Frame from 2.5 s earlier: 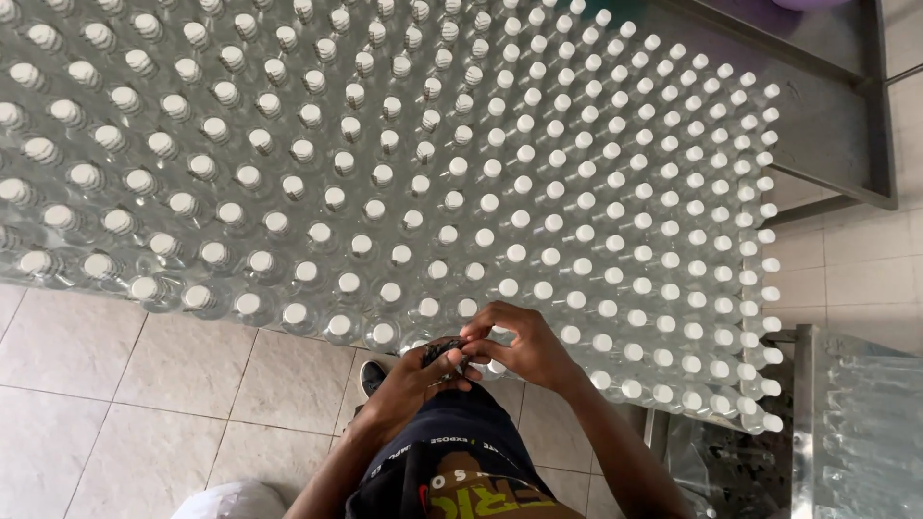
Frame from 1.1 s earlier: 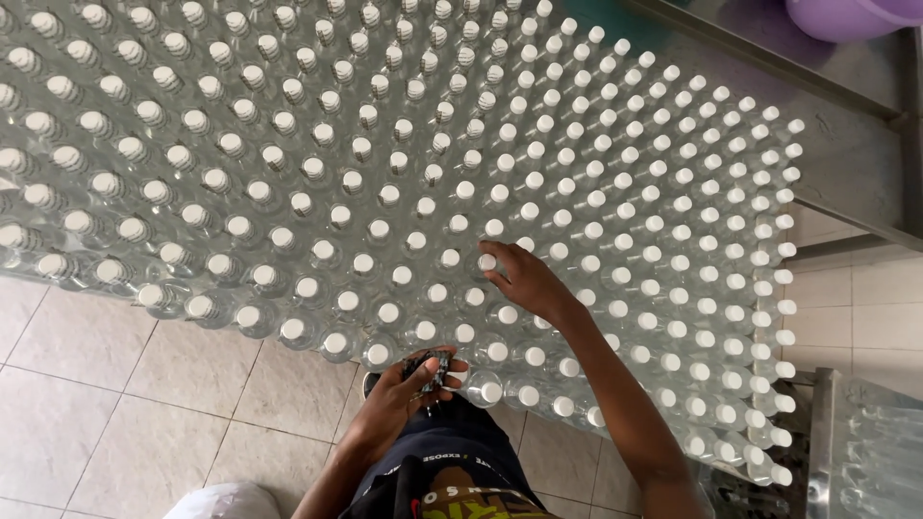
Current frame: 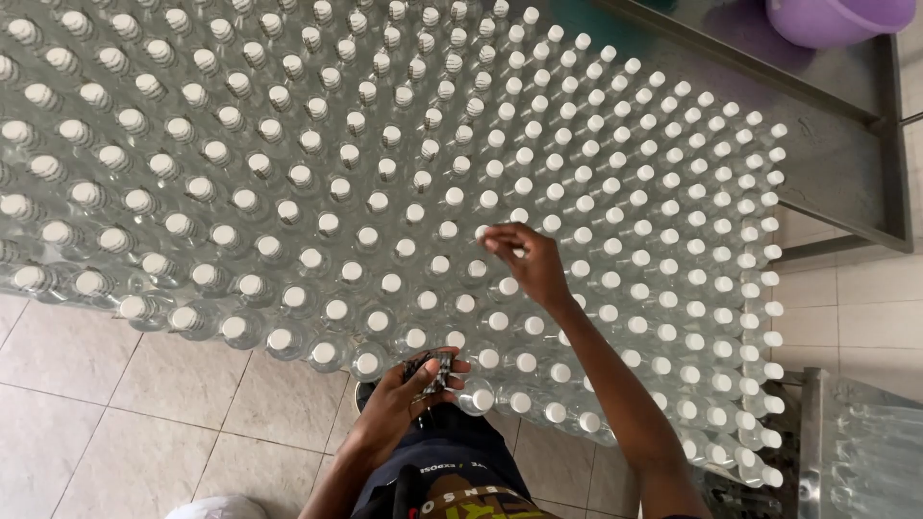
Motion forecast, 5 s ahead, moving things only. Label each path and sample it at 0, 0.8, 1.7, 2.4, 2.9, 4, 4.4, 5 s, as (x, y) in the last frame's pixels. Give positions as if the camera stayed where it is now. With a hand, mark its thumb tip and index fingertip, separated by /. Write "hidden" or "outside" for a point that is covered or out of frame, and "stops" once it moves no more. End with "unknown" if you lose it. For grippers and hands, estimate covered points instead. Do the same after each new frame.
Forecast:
bunch of black-printed plastic cap seals: (433, 373) (419, 381) (417, 392) (430, 382) (410, 365) (346, 377) (318, 407) (337, 411)
left hand: (435, 361)/(456, 354) (419, 370)/(443, 360) (420, 383)/(444, 371) (433, 368)/(459, 364) (409, 356)/(431, 341) (342, 368)/(370, 351) (312, 398)/(345, 377) (329, 400)/(359, 380)
right hand: (486, 246)/(486, 234) (484, 244)/(487, 229) (490, 254)/(482, 245) (440, 357)/(440, 338) (465, 187)/(464, 176) (454, 202)/(442, 178) (452, 206)/(443, 187) (466, 213)/(453, 198)

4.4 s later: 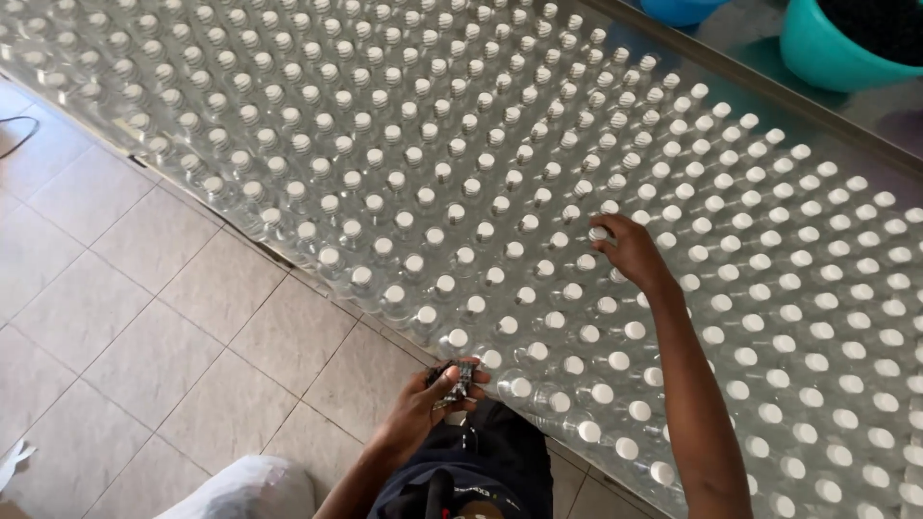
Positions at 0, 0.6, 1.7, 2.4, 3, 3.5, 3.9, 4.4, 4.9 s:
bunch of black-printed plastic cap seals: (454, 382) (471, 390) (553, 366) (457, 355) (459, 356) (495, 347) (572, 348) (598, 334) (538, 323)
clear plastic cap seal: hidden hidden hidden hidden hidden hidden hidden (627, 314) (649, 207)
left hand: (455, 371)/(478, 365) (471, 376)/(493, 369) (559, 354)/(579, 353) (459, 341)/(480, 339) (458, 345)/(480, 341) (497, 338)/(518, 334) (584, 337)/(600, 347) (609, 328)/(620, 333) (540, 312)/(557, 316)
right hand: (594, 243)/(589, 225) (613, 249)/(603, 234) (608, 325)/(604, 300) (644, 225)/(637, 221) (633, 246)/(635, 224) (641, 246)/(639, 222) (597, 337)/(596, 327) (632, 311)/(639, 304) (654, 198)/(646, 192)

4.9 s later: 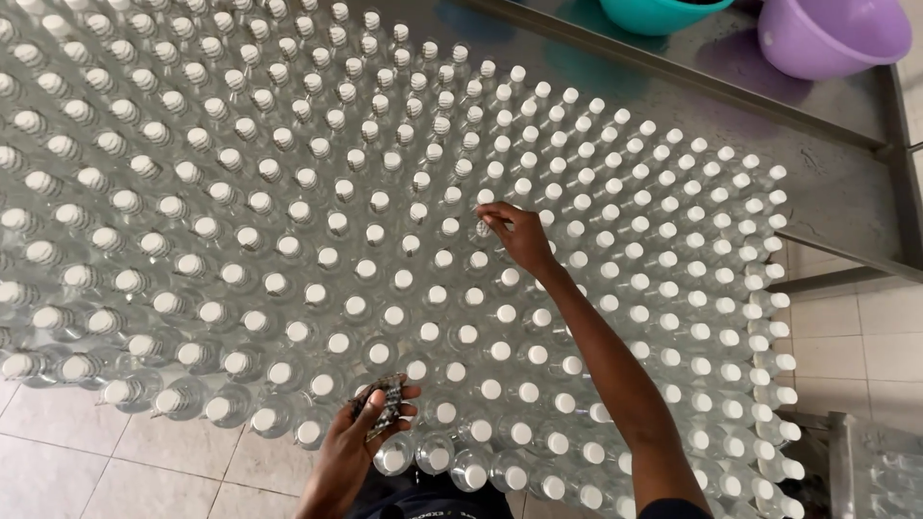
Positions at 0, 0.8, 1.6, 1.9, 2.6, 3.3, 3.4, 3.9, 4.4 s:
bunch of black-printed plastic cap seals: (381, 404) (408, 383) (422, 393) (406, 403) (403, 398) (426, 394) (425, 397) (436, 398) (396, 407)
clear plastic cap seal: hidden hidden (465, 320) (484, 186) (488, 195) hidden hidden hidden hidden
clear plastic cap seal: hidden hidden hidden hidden hidden hidden hidden (456, 377) (495, 151)
left hand: (377, 394)/(404, 383) (405, 372)/(431, 367) (426, 378)/(450, 371) (404, 392)/(426, 379) (400, 387)/(422, 374) (430, 382)/(455, 374) (431, 386)/(455, 386) (444, 389)/(465, 381) (396, 391)/(417, 379)
right hand: (484, 217)/(477, 211) (494, 234)/(484, 210) (468, 320)/(459, 307) (489, 178)/(480, 170) (488, 200)/(490, 200) (436, 392)/(429, 370) (440, 387)/(440, 376) (453, 374)/(453, 365) (496, 145)/(490, 137)

